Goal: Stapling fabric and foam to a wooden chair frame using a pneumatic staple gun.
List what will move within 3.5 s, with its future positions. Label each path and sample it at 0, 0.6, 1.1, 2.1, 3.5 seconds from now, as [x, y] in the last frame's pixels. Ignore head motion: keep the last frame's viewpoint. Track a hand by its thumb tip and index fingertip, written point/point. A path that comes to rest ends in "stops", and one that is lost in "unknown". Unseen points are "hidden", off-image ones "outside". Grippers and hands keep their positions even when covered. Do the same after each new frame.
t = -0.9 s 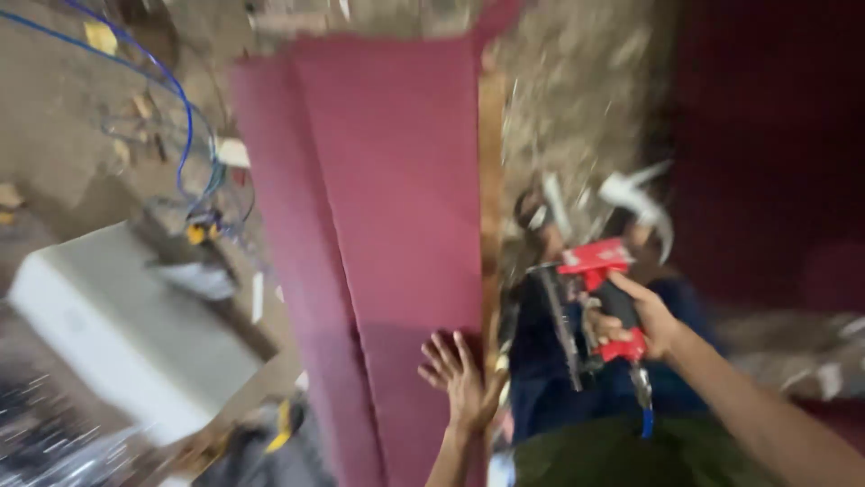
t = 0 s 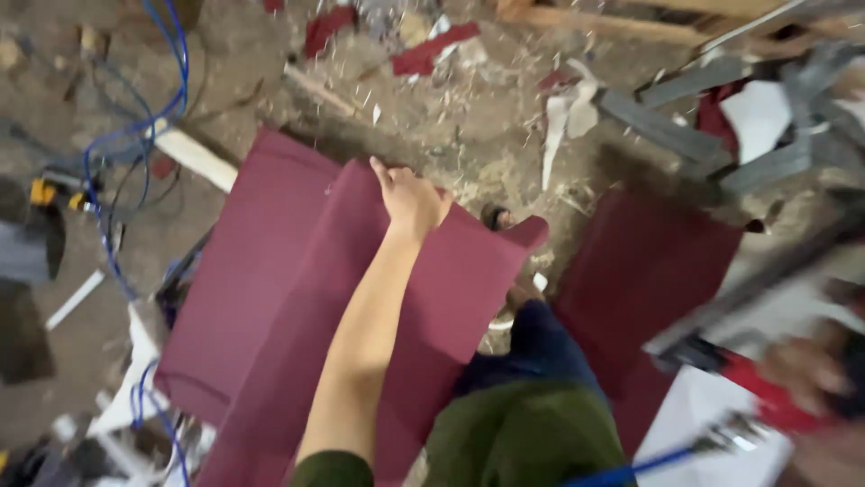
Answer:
red pneumatic staple gun with blue hose: [791, 345] [535, 171] [482, 168] [591, 186] [496, 165]
maroon fabric chair cover: [365, 304] [360, 284] [367, 288] [386, 285] [382, 286]
left hand: [449, 194]/[422, 187] [441, 193]/[430, 189] [436, 212]/[420, 208] [501, 229]/[472, 208] [428, 101]/[420, 98]
right hand: [844, 339]/[766, 303] [525, 177]/[520, 183] [481, 175]/[484, 185] [586, 189]/[576, 200] [499, 169]/[491, 184]

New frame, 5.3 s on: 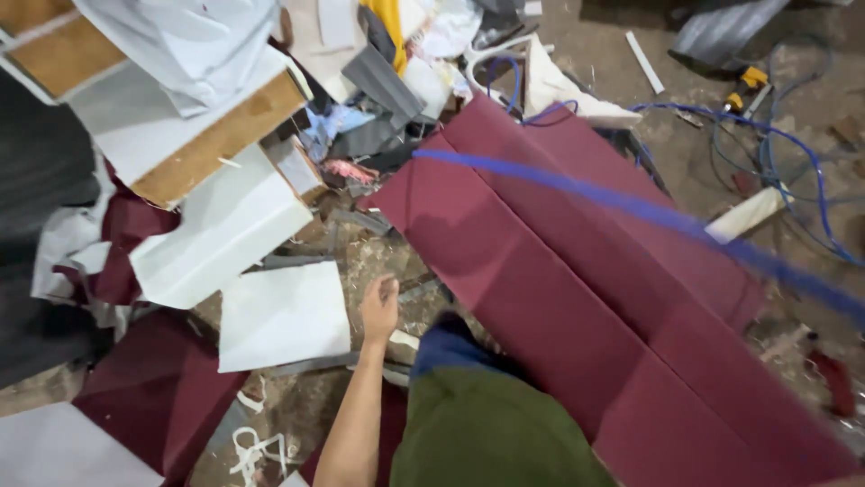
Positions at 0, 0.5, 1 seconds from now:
maroon fabric chair cover: [595, 304] [595, 304] [566, 313]
left hand: [394, 284]/[392, 277] [420, 178]/[420, 145] [442, 133]/[442, 149]

